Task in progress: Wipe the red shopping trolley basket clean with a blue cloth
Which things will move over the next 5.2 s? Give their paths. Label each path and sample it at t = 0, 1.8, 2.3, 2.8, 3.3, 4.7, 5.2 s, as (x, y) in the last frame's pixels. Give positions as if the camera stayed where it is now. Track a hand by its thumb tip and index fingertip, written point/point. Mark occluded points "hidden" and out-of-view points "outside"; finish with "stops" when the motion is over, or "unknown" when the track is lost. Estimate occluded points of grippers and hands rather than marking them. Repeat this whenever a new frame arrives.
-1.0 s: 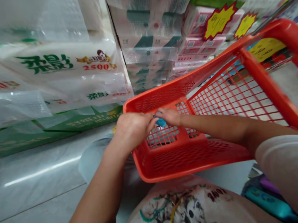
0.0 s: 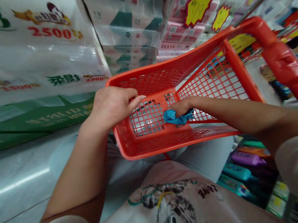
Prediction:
red shopping trolley: (179, 96) (207, 96) (208, 94) (211, 96) (216, 90) (240, 91) (229, 95)
blue cloth: (176, 117) (183, 140) (230, 131) (253, 122) (271, 127) outside (297, 87)
right hand: (178, 118)/(170, 118) (186, 149)/(173, 141) (220, 140)/(217, 132) (247, 128)/(250, 119) (265, 130)/(270, 119) outside unknown

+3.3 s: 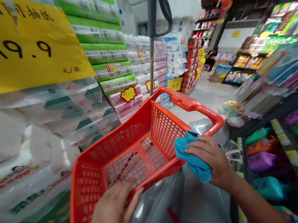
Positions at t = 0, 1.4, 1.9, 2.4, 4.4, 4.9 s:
red shopping trolley: (140, 152) (151, 147) (148, 151) (146, 154) (151, 187) (146, 202)
blue cloth: (192, 155) (206, 117) (191, 116) (181, 116) (230, 142) (218, 154)
left hand: (140, 195)/(136, 186) (195, 191)/(174, 183) unknown
right hand: (192, 159)/(186, 150) (200, 117)/(198, 116) unknown

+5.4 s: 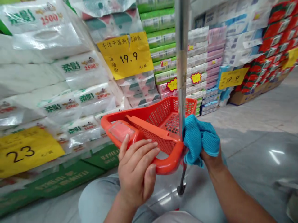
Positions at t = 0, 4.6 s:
red shopping trolley: (156, 127) (172, 112)
left hand: (150, 163)/(160, 154) (131, 116)/(138, 127)

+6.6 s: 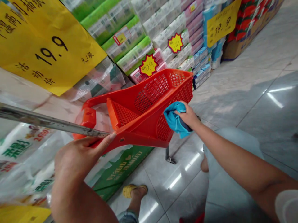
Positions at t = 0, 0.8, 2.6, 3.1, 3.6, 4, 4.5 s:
red shopping trolley: (144, 111) (145, 110) (145, 110) (146, 109) (146, 109) (141, 105) (145, 105)
blue cloth: (176, 118) (156, 132) (165, 150) (165, 154) (173, 102) (179, 92) (174, 104)
left hand: (110, 135)/(106, 141) (108, 136)/(102, 142) (111, 135)/(103, 140) (111, 136)/(102, 139) (149, 119)/(147, 120) (156, 103)/(151, 112) (158, 105)/(150, 114)
right hand: (173, 110)/(174, 105) (160, 134)/(157, 123) (164, 148)/(164, 139) (164, 153)/(163, 144) (172, 104)/(175, 94) (177, 95)/(178, 85) (180, 99)/(180, 90)

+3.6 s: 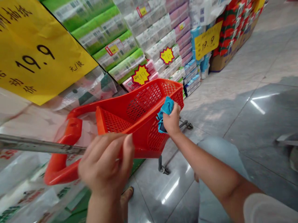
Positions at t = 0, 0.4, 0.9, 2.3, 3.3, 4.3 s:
red shopping trolley: (137, 121) (132, 117) (137, 117) (138, 123) (148, 128) (144, 134)
blue cloth: (165, 113) (171, 104) (166, 115) (202, 100) (220, 109) (193, 131)
left hand: (137, 134)/(136, 135) (148, 115)/(143, 123) (149, 117)/(141, 126) (155, 131)/(147, 139) (153, 138)/(146, 147) (66, 175)/(61, 167)
right hand: (163, 116)/(167, 106) (169, 106)/(169, 97) (172, 110)/(171, 101) (202, 96)/(208, 92) (215, 105)/(219, 97) (190, 127)/(191, 119)

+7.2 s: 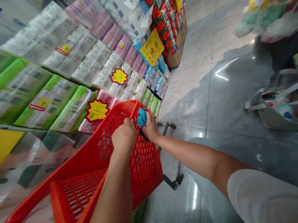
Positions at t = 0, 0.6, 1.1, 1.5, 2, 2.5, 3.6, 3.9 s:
red shopping trolley: (112, 161) (113, 169) (110, 171) (109, 168) (110, 167) (107, 175) (104, 181) (104, 179)
blue cloth: (142, 120) (150, 137) (154, 146) (152, 148) (152, 159) (155, 162) (153, 171) (153, 173)
left hand: (132, 122)/(130, 125) (125, 143)/(122, 151) (124, 143)/(122, 151) (124, 144)/(122, 151) (124, 144)/(123, 151) (114, 174)/(112, 174) (103, 190)/(108, 187) (104, 190)/(109, 186)
right hand: (146, 122)/(146, 114) (148, 139)/(149, 131) (151, 143)/(151, 135) (149, 146)/(149, 138) (150, 157)/(148, 147) (153, 159)/(151, 150) (157, 170)/(155, 158) (152, 172)/(150, 159)

